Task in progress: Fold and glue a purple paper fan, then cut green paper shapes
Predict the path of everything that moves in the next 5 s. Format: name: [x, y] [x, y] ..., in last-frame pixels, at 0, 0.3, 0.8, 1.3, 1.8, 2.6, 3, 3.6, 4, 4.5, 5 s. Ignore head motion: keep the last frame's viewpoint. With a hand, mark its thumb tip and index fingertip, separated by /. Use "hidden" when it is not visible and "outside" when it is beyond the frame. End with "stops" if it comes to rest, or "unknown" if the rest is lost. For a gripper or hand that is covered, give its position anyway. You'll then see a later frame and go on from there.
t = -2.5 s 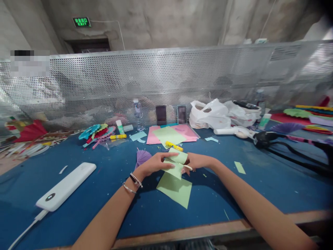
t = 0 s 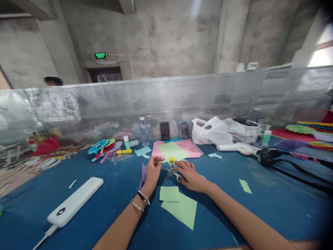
small light green paper piece: [163, 161] [167, 164] [170, 166] [171, 165] [170, 165] [170, 166] [172, 163] stops
left hand: [162, 161]/[161, 158] [162, 162]/[163, 156] [167, 166]/[164, 156] [166, 159]/[165, 155] [168, 164]/[169, 161] [166, 163]/[166, 160] [168, 163]/[168, 161] [173, 166]/[173, 162] stops
right hand: [182, 178]/[172, 171] [183, 175]/[174, 171] [180, 173]/[175, 170] [173, 171]/[172, 163] [173, 173]/[173, 170] [176, 169]/[175, 164] [176, 168]/[176, 165] [177, 163]/[177, 160] stops

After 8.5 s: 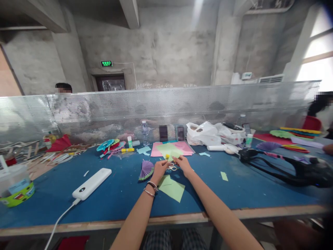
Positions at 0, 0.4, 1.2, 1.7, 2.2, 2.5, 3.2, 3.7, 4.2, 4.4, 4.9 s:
left hand: [170, 162]/[170, 163] [170, 162]/[170, 163] [170, 164]/[170, 165] [171, 164]/[170, 166] [171, 164]/[171, 165] [171, 164]/[170, 165] [165, 158]/[165, 159] [166, 159]/[166, 159] unknown
right hand: [173, 157]/[172, 157] [173, 157]/[172, 157] [171, 158]/[170, 158] [172, 158]/[172, 159] [174, 157]/[173, 158] [174, 157]/[173, 158] [170, 161]/[170, 161] [169, 162]/[169, 163] stops

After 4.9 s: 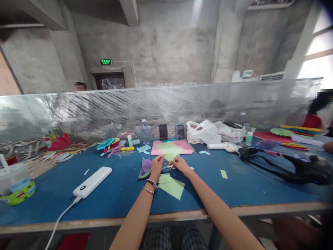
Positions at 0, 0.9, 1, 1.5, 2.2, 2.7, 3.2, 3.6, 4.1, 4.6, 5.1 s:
white-handled scissors: [169, 167] [169, 167] [169, 167] [169, 167] [169, 167] [169, 168] [171, 158] [166, 163] stops
small light green paper piece: [169, 158] [169, 157] [169, 157] [168, 157] [166, 156] [162, 154] [161, 153] [159, 153] [162, 154] stops
left hand: [165, 156]/[164, 157] [166, 156]/[165, 157] [165, 155]/[165, 156] [164, 155]/[164, 156] [163, 156]/[163, 157] [159, 154]/[160, 155] [158, 154]/[159, 155] [157, 153]/[158, 155] [161, 155]/[161, 156] [163, 155]/[163, 156] [163, 156]/[163, 156]

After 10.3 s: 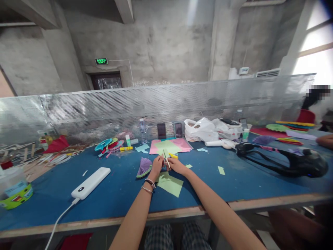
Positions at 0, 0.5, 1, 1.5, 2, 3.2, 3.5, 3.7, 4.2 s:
white-handled scissors: [166, 160] [175, 155] [170, 166] stops
right hand: [164, 163]/[163, 164] [173, 154]/[173, 150] [170, 155]/[171, 153] [168, 158]/[168, 156] [169, 157]/[170, 155] [167, 159]/[167, 156] [166, 161]/[166, 158] [168, 158]/[168, 156] [169, 156]/[169, 154]

